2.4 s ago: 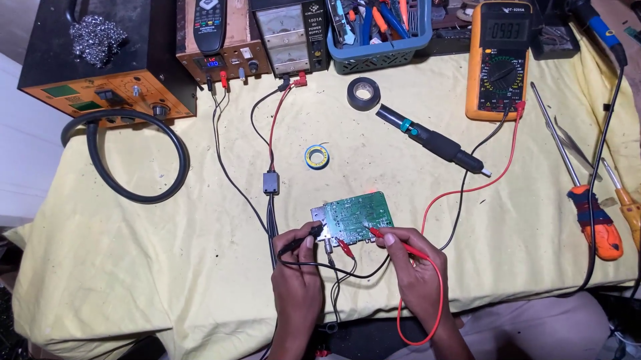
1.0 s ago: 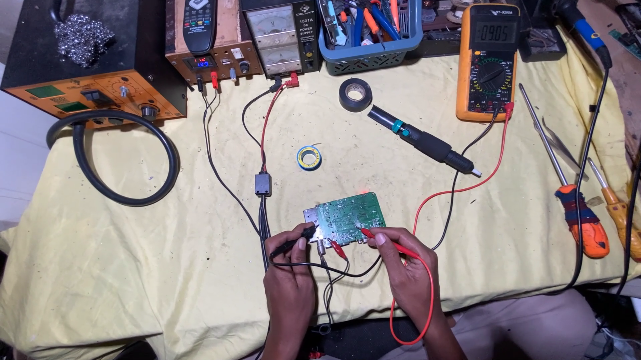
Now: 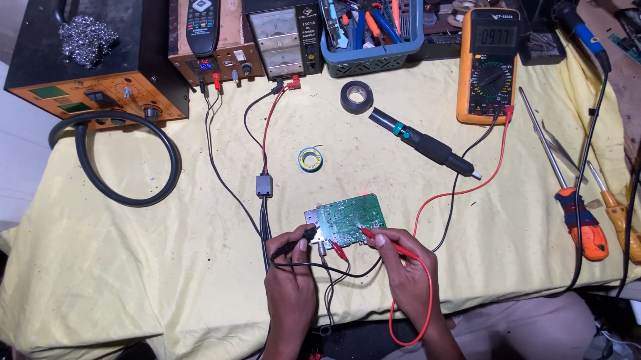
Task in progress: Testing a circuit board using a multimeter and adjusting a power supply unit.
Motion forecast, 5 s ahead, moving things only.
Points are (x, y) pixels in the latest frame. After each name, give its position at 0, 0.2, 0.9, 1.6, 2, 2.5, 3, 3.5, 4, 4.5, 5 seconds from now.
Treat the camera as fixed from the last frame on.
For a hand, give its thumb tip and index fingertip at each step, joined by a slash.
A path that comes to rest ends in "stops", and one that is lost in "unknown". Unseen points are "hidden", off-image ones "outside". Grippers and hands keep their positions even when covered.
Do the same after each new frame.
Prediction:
red multimeter probe: (388, 243) (388, 244) (416, 232) (401, 239) (402, 241) (403, 242) (418, 241) (416, 232) (411, 235) (411, 236) (404, 232)
right hand: (380, 238)/(369, 234) (379, 238)/(369, 235) (414, 228)/(405, 217) (402, 242)/(383, 224) (407, 240)/(384, 228) (412, 239)/(388, 231) (428, 235)/(401, 229) (419, 232)/(405, 217) (411, 229)/(397, 222) (408, 230)/(396, 222) (400, 233)/(392, 218)

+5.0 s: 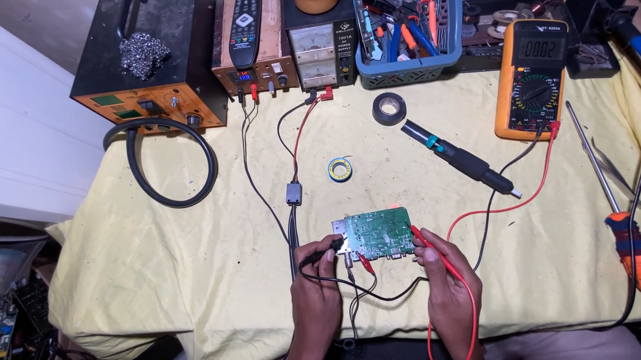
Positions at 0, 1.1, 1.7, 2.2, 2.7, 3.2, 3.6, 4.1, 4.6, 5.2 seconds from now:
red multimeter probe: (434, 250) (405, 262) (425, 250) (418, 251) (419, 239) (415, 241) stops
right hand: (430, 251)/(421, 234) (400, 268)/(390, 247) (420, 258)/(415, 233) (412, 254)/(405, 232) (411, 235)/(401, 228) (405, 238)/(396, 229) stops

